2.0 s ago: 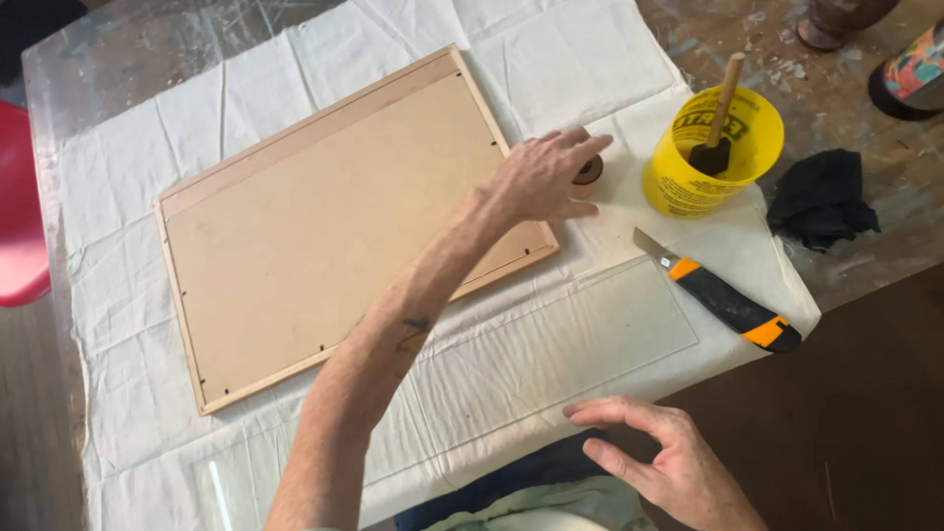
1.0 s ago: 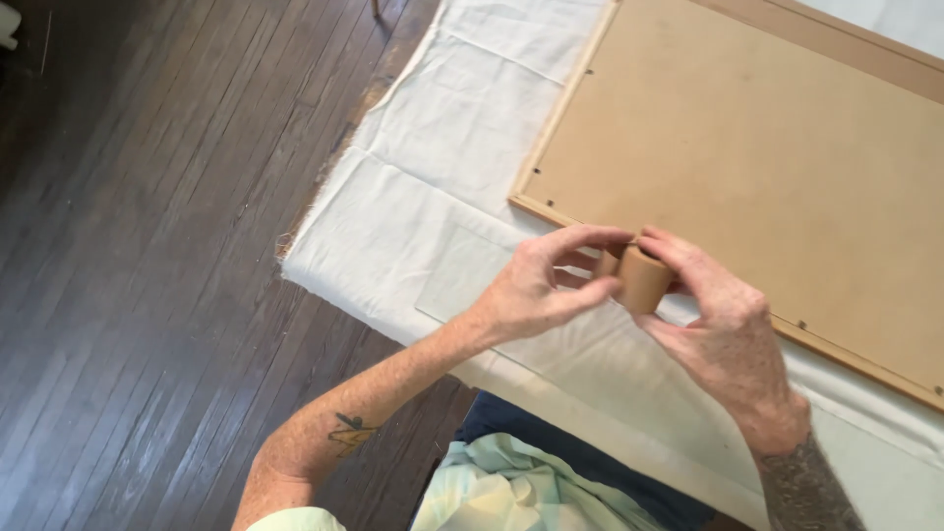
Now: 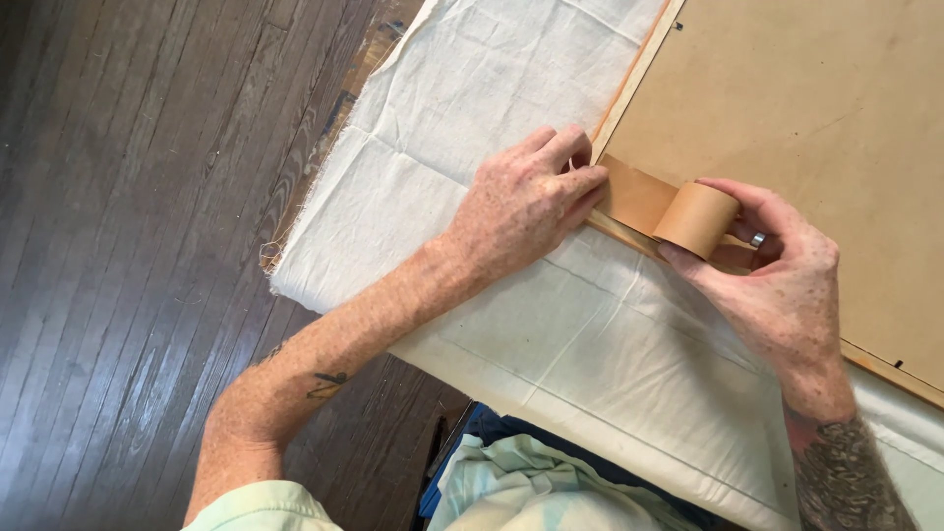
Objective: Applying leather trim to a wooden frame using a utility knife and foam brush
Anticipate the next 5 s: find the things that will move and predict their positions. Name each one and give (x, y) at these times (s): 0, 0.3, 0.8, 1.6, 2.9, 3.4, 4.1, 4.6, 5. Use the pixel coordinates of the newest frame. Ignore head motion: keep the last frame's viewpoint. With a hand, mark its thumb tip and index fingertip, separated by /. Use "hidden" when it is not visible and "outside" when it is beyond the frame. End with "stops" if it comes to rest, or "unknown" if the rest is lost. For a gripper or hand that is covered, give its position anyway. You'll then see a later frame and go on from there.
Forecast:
brown tape roll: (696, 220) (694, 219) (693, 218) outside hidden outside hidden hidden hidden
long brown tape strip: hidden hidden hidden (785, 274) (883, 343) (788, 290) (863, 334) outside outside
left hand: (607, 183)/(585, 187) (598, 186)/(594, 183) (595, 186)/(589, 183) (610, 214)/(621, 192) (624, 215)/(629, 212) (603, 209)/(610, 205) (642, 211)/(603, 194) outside outside
right hand: (662, 251)/(699, 190) (661, 251)/(698, 188) (664, 254)/(698, 187) outside outside (812, 323)/(814, 314) outside outside outside

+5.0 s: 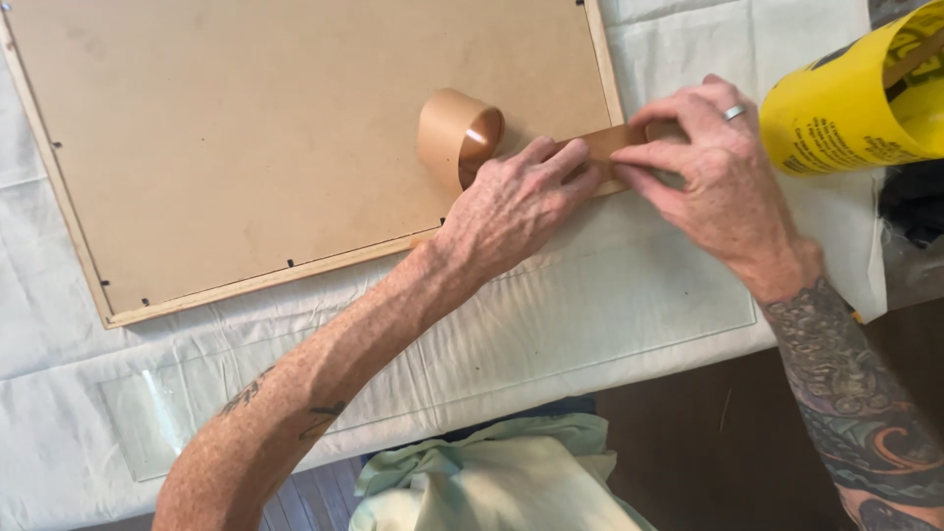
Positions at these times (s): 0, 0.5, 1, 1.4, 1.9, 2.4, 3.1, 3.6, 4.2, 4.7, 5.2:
brown tape roll: hidden hidden hidden hidden (668, 134) (692, 130) (717, 132) (676, 200) (755, 241) stops
long brown tape strip: (459, 136) (475, 143) (475, 142) (472, 140) (468, 138) (487, 134) (479, 138) (700, 317) (754, 365) (736, 365) (738, 302)
left hand: (551, 178)/(576, 174) (551, 180)/(589, 166) (556, 186)/(594, 161) (552, 184)/(590, 164) (561, 183)/(595, 169) (606, 177)/(594, 152) (599, 191)/(597, 146) (719, 350)/(694, 310) (744, 418)/(743, 318) (759, 381)/(766, 318) (755, 265)/(756, 247)
right hand: (619, 175)/(624, 146) (624, 155)/(624, 145) (608, 134)/(622, 109) (606, 124)/(613, 110) (631, 176)/(646, 103) (682, 146)/(716, 113) (706, 145)/(726, 97) (708, 154)/(673, 139) (794, 333)/(796, 303) (786, 298)/(783, 281) (792, 259)/(780, 243)

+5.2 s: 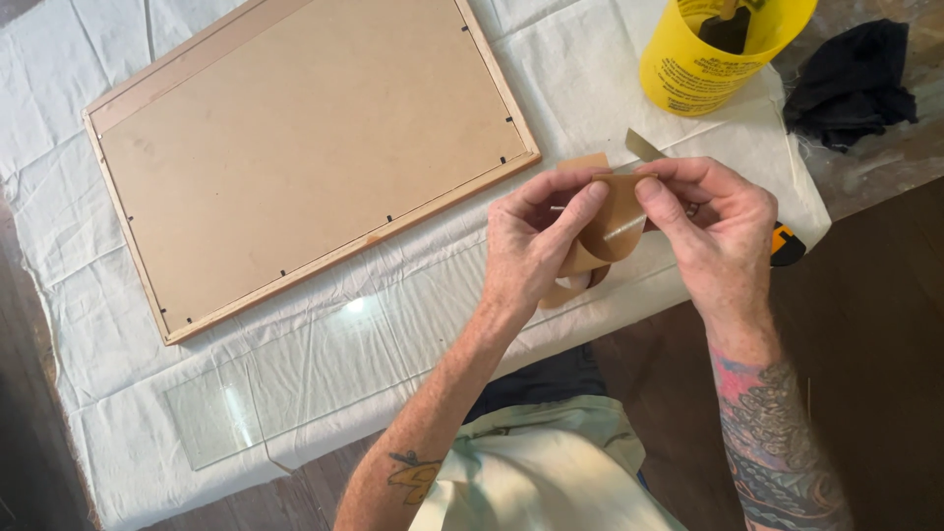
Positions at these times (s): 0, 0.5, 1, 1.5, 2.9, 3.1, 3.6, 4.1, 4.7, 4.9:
long brown tape strip: (609, 229) (615, 215) (611, 212) (611, 208) (625, 232) (626, 226) (619, 228) (614, 232) (634, 249) (638, 232)
left hand: (598, 191)/(607, 179) (602, 183)/(601, 169) (604, 173)/(594, 156) (597, 171)/(588, 153) (614, 192)/(581, 186) (615, 191)/(579, 184) (608, 191)/(573, 180) (605, 192)/(567, 177) (627, 207)/(595, 192) (620, 200)/(585, 186)
right hand: (642, 182)/(638, 173) (644, 170)/(649, 160) (637, 170)/(649, 161) (661, 170)/(656, 156) (628, 166)/(626, 167) (640, 169)/(636, 164) (644, 181)/(653, 178) (633, 184)/(640, 174) (631, 179)/(634, 171) (663, 169)/(661, 155)

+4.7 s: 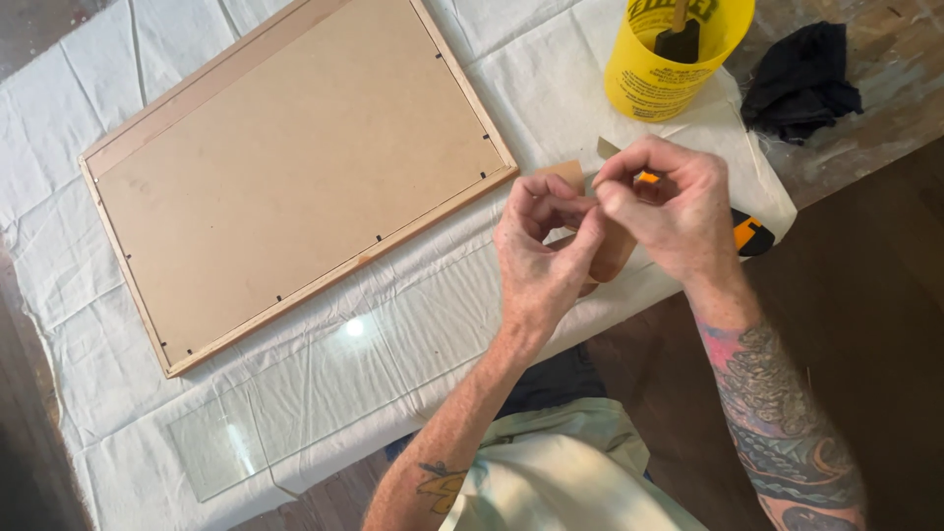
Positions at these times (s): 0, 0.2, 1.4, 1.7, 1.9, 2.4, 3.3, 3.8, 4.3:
long brown tape strip: (611, 248) (613, 231) (565, 212) (572, 209) (586, 218) (568, 207) stops
black and orange utility knife: (742, 227) (742, 227) (732, 216) (724, 226) (706, 201) (693, 190) (674, 175) (675, 176) (687, 173)
left hand: (601, 209)/(570, 197) (594, 202)/(560, 192) (547, 180)/(545, 162) (550, 184)/(553, 164) (566, 198)/(576, 175) (570, 223)/(547, 135) (588, 192)/(596, 188) (589, 198)/(577, 212) (587, 198)/(592, 198)
right hand: (602, 182)/(604, 175) (629, 171)/(627, 158) (721, 221)/(715, 197) (717, 245)/(709, 205) (690, 212)/(680, 178) (683, 195)/(673, 170) (683, 176)/(665, 151) (687, 180)/(672, 153) (701, 175)/(683, 151)

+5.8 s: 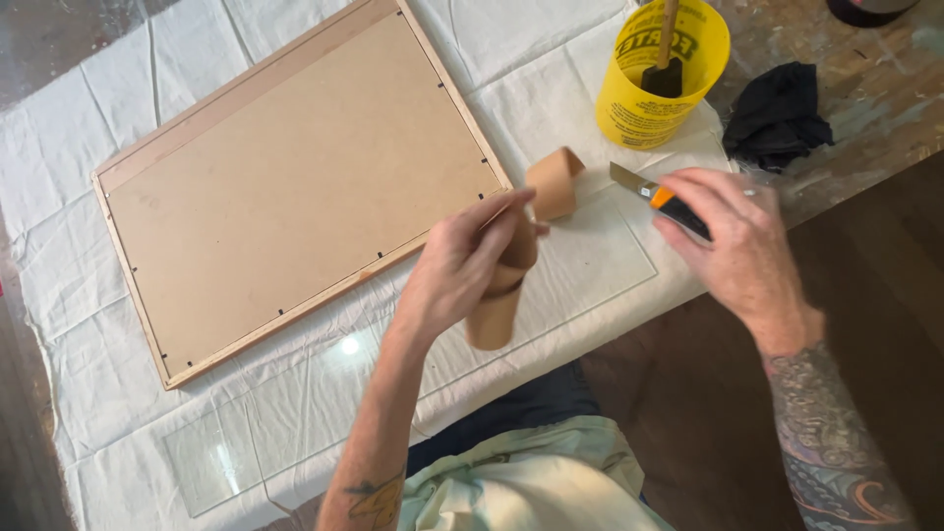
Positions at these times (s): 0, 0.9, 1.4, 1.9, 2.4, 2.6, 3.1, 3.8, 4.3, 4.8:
brown tape roll: (552, 186) (512, 104) (512, 94) stops
long brown tape strip: (501, 280) (398, 348) (354, 276) (355, 308) (371, 331) (425, 306) (363, 292) (309, 349) (344, 380) (290, 375)
left hand: (509, 213)/(536, 197) (375, 325)/(396, 331) (343, 261)/(332, 267) (283, 244)/(314, 232) (350, 239)/(371, 215) (320, 222)/(336, 204) (64, 210)/(54, 191) (42, 437)/(45, 433) outside (179, 296)/(180, 297)
right hand: (656, 225)/(657, 179) (523, 80)/(531, 76) (379, 287)/(348, 240) (367, 246)/(353, 201) (391, 277)/(386, 239) (454, 312)/(463, 268) (585, 423)/(598, 399) (446, 291)/(448, 239) (446, 201)/(440, 185) (295, 316)/(278, 315)

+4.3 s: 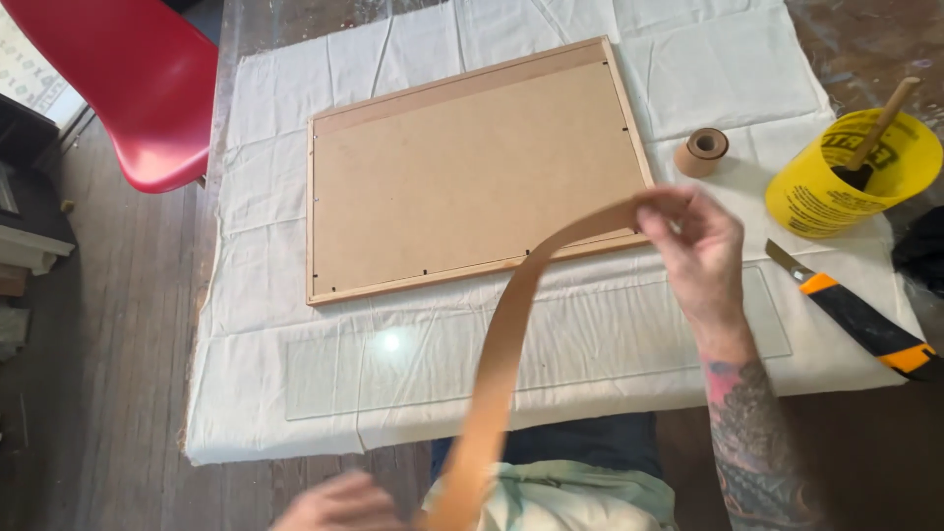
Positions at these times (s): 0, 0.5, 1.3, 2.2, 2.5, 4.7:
long brown tape strip: (506, 332) (521, 296) (604, 260) (518, 328) (519, 324) (487, 331)
black foam brush with wooden handle: (870, 142) (870, 142) (870, 142) hidden hidden (586, 284)
left hand: outside (491, 201)/(495, 202) (446, 213)/(443, 209) (302, 349)/(299, 352) (347, 297)/(339, 293) (340, 340)/(317, 319)
right hand: (639, 214)/(640, 199) (521, 256)/(516, 249) (645, 309)/(665, 267) (691, 297)/(696, 276) (681, 294)/(692, 267) (636, 267)/(631, 265)

